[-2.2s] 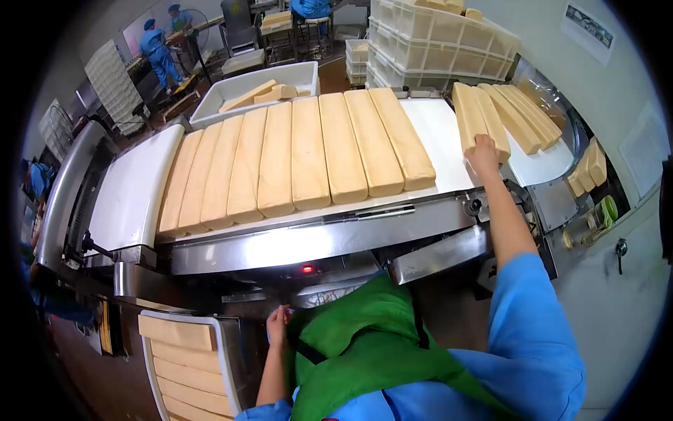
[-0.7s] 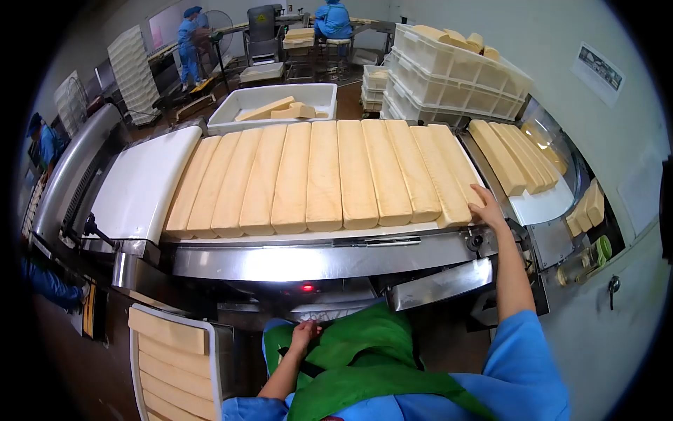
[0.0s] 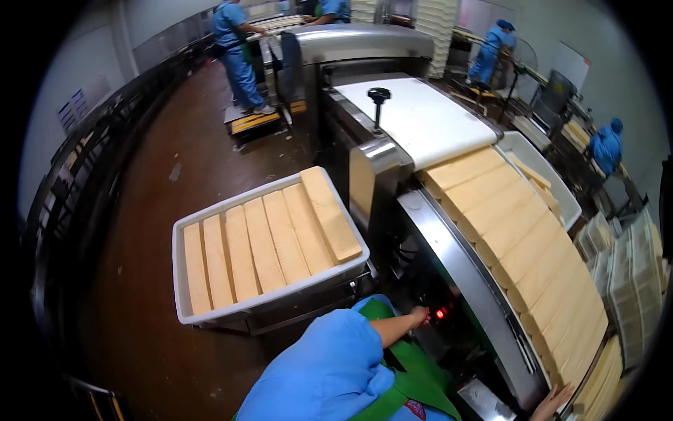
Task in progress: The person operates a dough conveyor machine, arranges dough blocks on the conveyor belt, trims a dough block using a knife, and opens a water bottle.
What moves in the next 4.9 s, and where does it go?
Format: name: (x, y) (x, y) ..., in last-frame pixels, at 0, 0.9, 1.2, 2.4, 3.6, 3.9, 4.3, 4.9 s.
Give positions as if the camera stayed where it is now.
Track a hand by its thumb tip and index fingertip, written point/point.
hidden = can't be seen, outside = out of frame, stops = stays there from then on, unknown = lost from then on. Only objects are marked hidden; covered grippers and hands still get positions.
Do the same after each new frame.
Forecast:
left hand: (431, 306)/(432, 315) (431, 301)/(431, 302) (448, 304)/(446, 305) (418, 295)/(422, 303) (425, 290)/(428, 297) (424, 291)/(428, 297) (420, 294)/(419, 297) (389, 307)/(389, 310)
right hand: (557, 387)/(571, 383) (548, 392)/(553, 387) (547, 393)/(553, 388) (548, 395)/(555, 389) (547, 391)/(552, 389) (548, 392)/(555, 388) (545, 395)/(552, 392) (584, 370)/(593, 369)

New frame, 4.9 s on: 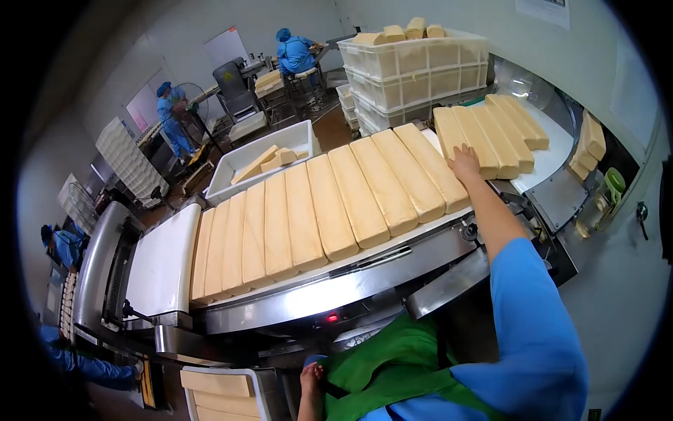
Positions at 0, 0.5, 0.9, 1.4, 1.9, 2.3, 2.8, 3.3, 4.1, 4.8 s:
long dough block: (452, 137) (455, 156) (453, 163) (311, 284) (292, 328) (301, 327) (299, 329) (294, 333) (283, 342) (286, 334)
long dough block: (476, 140) (476, 140) (476, 140) (476, 140) (445, 158) (421, 168) stops
long dough block: (495, 140) (495, 140) (495, 140) (495, 140) (495, 140) (461, 155) (447, 155) (434, 161) (362, 224) (362, 224)
thin metal knife: (372, 264) (372, 264) (372, 264) (372, 264) (372, 264) (372, 264) (372, 264) (372, 264) (359, 248) (280, 293)
left hand: (311, 362)/(315, 363) (312, 374)/(316, 373) (364, 329)/(367, 319) (284, 292)/(300, 272) (267, 339)/(283, 320) (274, 338)/(291, 322) (278, 340)/(295, 325) (269, 342)/(287, 325) (263, 343)/(290, 325) (280, 341)/(296, 327)
right hand: (450, 162)/(455, 148) (477, 188)/(478, 165) (465, 186)/(471, 158) (430, 246)/(422, 228) (467, 177)/(471, 158) (486, 169)/(487, 156) (453, 177)/(461, 165) (432, 177)/(439, 172) (375, 269)/(369, 257) (300, 306)/(284, 294)

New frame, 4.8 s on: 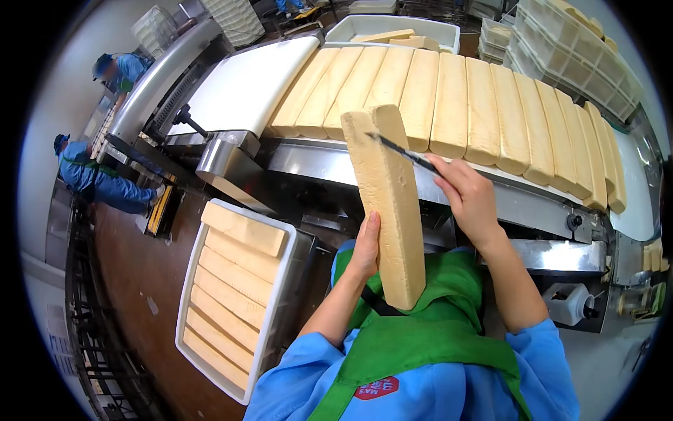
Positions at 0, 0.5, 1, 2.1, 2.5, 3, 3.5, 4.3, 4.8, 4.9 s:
long dough block: (387, 205) (395, 211) (395, 214) (382, 198) (369, 189) (351, 177) (363, 200) (376, 207) (352, 189) (345, 186)
thin metal knife: (410, 156) (417, 131) (416, 201) (410, 222) (409, 247) (416, 272) (442, 172) (410, 211) (409, 287) (430, 278)
thin dough strip: hidden hidden hidden hidden (346, 184) (335, 209) hidden hidden hidden hidden
left hand: (372, 210)/(391, 203) (393, 218)/(384, 198) (395, 221)/(380, 199) (366, 194)/(385, 189) (347, 178)/(372, 174) (315, 159)/(346, 150) (345, 187)/(378, 180) (364, 196)/(393, 189) (330, 166)/(358, 156) (319, 160)/(351, 150)
right hand: (436, 181)/(429, 157) (450, 157)/(443, 135) (449, 209)/(441, 191) (437, 242)/(431, 220) (435, 261)/(428, 242) (441, 278)/(432, 265) (465, 197)/(461, 175) (437, 231)/(430, 211) (440, 286)/(431, 272) (454, 277)/(446, 264)

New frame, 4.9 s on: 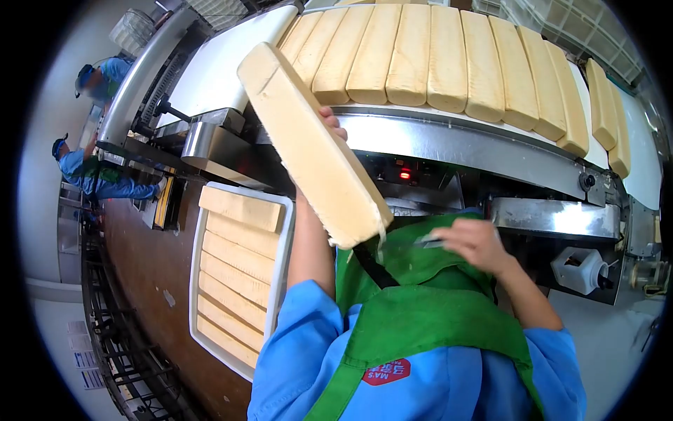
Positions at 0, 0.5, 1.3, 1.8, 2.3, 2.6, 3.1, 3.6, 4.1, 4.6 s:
long dough block: (314, 147) (312, 135) (268, 130) (225, 242) (234, 223) (230, 229) stops
long dough block: (544, 83) (544, 83) (544, 83) (544, 83) (544, 83) (544, 83) (544, 83) (516, 32) (479, 19) (486, 26)
long dough block: (569, 99) (569, 99) (569, 99) (569, 99) (569, 99) (551, 75) (556, 80) (549, 82) (549, 82) (533, 67)
thin metal knife: (423, 243) (481, 146) stops
thin dough strip: hidden (344, 232) (359, 228) hidden hidden hidden hidden hidden hidden hidden
left hand: (289, 125)/(322, 111) (260, 145)/(292, 109) (243, 157)/(269, 112) (212, 238)/(208, 238) (240, 232)/(225, 236) (292, 179)/(279, 165) (438, 112)/(436, 105) (400, 114)/(399, 105) (394, 111)/(390, 102) (396, 115)/(393, 107)
right hand: (451, 240)/(440, 226) (453, 175)/(457, 155) (422, 206)/(430, 205) (458, 205)/(459, 192) (489, 184)/(489, 174) (551, 116)/(565, 100) (572, 134)/(580, 116) (514, 108)/(523, 96) (483, 106)/(490, 79) (555, 116)/(558, 102)

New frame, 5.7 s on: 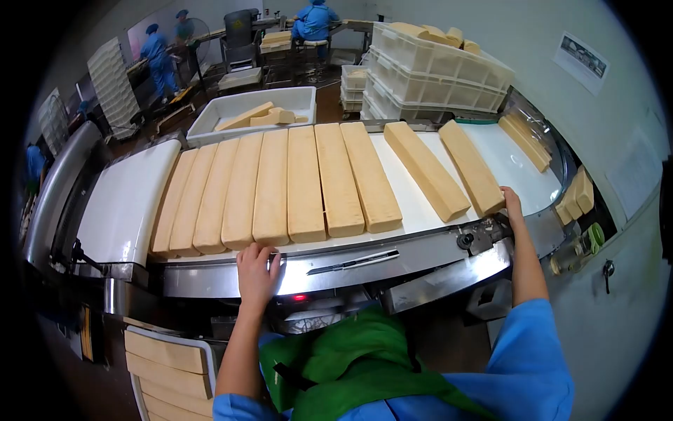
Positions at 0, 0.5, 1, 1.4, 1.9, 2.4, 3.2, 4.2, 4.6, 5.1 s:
long dough block: (426, 171) (387, 173) (353, 198) stops
long dough block: (471, 166) (408, 169) (412, 201) stops
clear water bottle: (572, 254) (572, 254) (572, 254) (572, 254) (573, 252) (527, 280) hidden (355, 356) (429, 367) (479, 365)
green bottle lid: (594, 238) (594, 238) (594, 238) (594, 238) (595, 237) (575, 238) outside (283, 420) (237, 365) (250, 362)
left hand: (278, 258)/(272, 253) (281, 257)/(274, 252) (275, 257)/(271, 253) (277, 256)/(274, 253) (276, 257)/(274, 253) (405, 316)/(411, 259) outside (323, 410)/(289, 347) (229, 396)/(212, 310) (235, 385)/(227, 318)
right hand: (499, 189)/(495, 185) (417, 196)/(424, 178) (377, 225)/(382, 196) (560, 255)/(569, 253) (567, 244)/(586, 257) (535, 298)/(538, 255) (337, 408)/(318, 361) (347, 380)/(342, 332) (400, 346)/(435, 303) (463, 348)/(509, 327)

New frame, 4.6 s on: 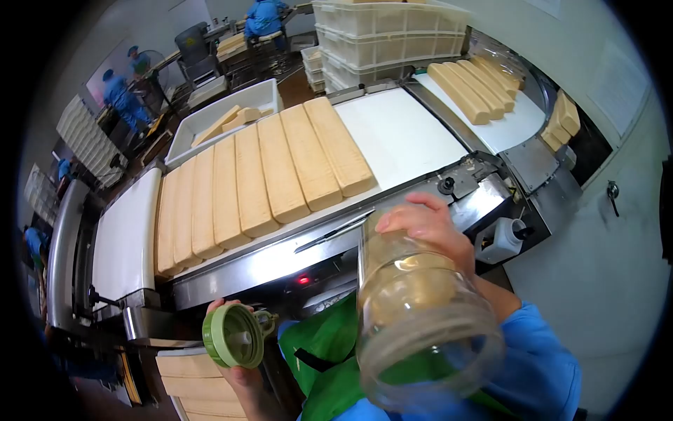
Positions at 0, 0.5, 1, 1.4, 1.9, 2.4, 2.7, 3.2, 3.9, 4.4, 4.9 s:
clear water bottle: (421, 305) (472, 287) (541, 245) (561, 240) (567, 245) (581, 244) (587, 241) (591, 247) (593, 245) (608, 234) (534, 275)
green bottle lid: (233, 336) (256, 334) (264, 329) (260, 334) (259, 334) (259, 334) (264, 336) (260, 336) (259, 335) (276, 329) (422, 315)
left hand: (235, 372)/(214, 299) (244, 363)/(232, 305) (253, 356)/(240, 303) (252, 356)/(242, 305) (249, 355)/(240, 307) (251, 347)/(238, 306) (249, 352)/(236, 306) (254, 343)/(240, 307) (249, 343)/(242, 314) (263, 342)/(244, 298) (305, 340)/(256, 247)
right hand: (384, 288)/(400, 232) (437, 272)/(474, 234) (539, 252)/(583, 205) (539, 252)/(613, 203) (521, 255)/(621, 211) (553, 253)/(638, 208) (537, 258)/(637, 207) (547, 260)/(647, 209) (550, 264)/(649, 202) (561, 261)/(658, 207) (470, 287)/(529, 209)

